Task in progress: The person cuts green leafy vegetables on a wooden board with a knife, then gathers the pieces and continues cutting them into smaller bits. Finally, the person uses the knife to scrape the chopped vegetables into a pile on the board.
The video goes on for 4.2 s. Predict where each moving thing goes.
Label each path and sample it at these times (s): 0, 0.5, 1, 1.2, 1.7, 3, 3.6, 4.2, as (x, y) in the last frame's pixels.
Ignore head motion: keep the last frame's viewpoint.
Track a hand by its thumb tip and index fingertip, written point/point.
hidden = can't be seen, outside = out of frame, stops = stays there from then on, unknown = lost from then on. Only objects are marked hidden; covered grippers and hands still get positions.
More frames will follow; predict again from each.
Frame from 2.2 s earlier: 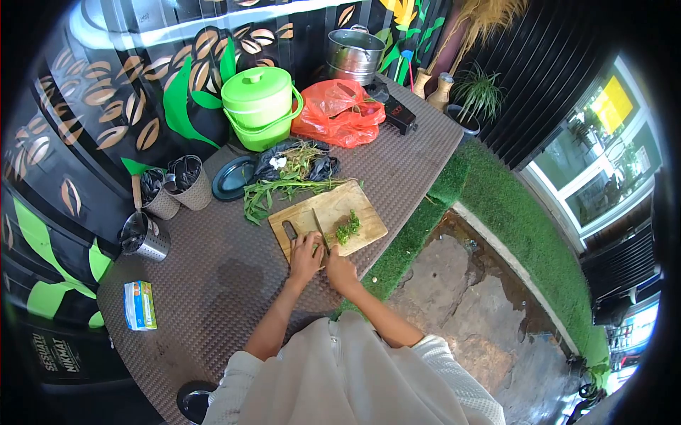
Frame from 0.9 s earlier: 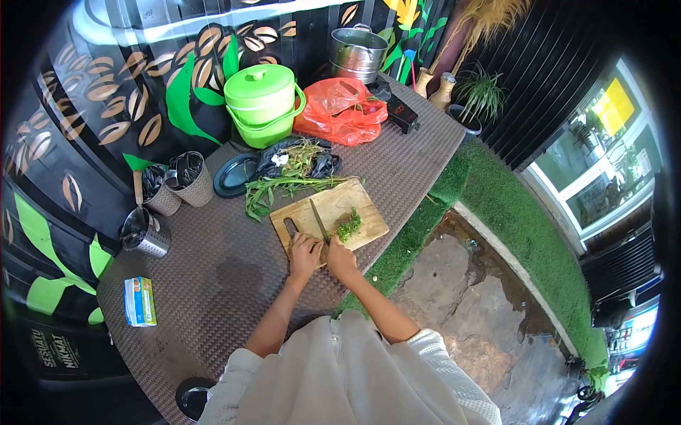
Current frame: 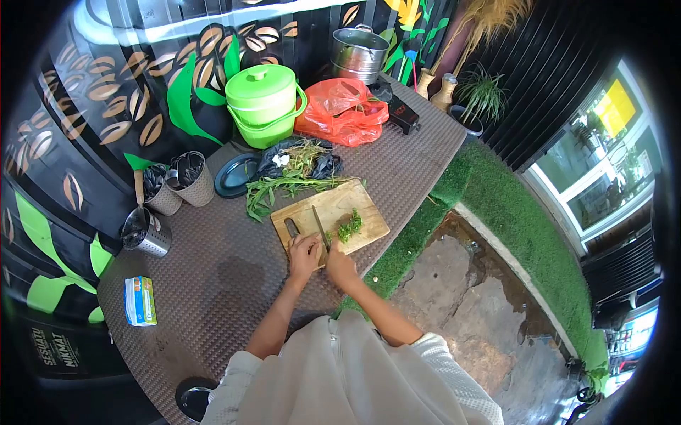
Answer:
kitchen knife with black handle: (321, 228) (320, 227) (320, 225) (319, 229) (318, 226) (323, 224) (348, 224) (366, 221)
right hand: (329, 256)/(338, 245) (326, 253)/(337, 241) (330, 251)/(336, 239) (327, 256)/(336, 245) (328, 255)/(335, 240) (332, 250)/(340, 242) (355, 245)/(363, 244) (371, 238)/(378, 237)

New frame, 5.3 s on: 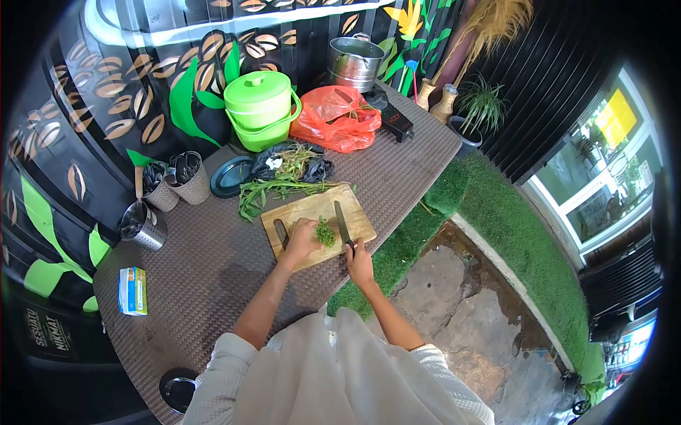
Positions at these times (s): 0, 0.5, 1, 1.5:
kitchen knife with black handle: (343, 226) (331, 228) (327, 229) (328, 215)
left hand: (322, 244)/(318, 218) (328, 244)/(327, 218) (327, 238)/(324, 226) (325, 224)/(325, 211)
right hand: (347, 243)/(354, 245) (338, 248)/(344, 249) (334, 246)/(336, 246) (337, 231)/(336, 236)

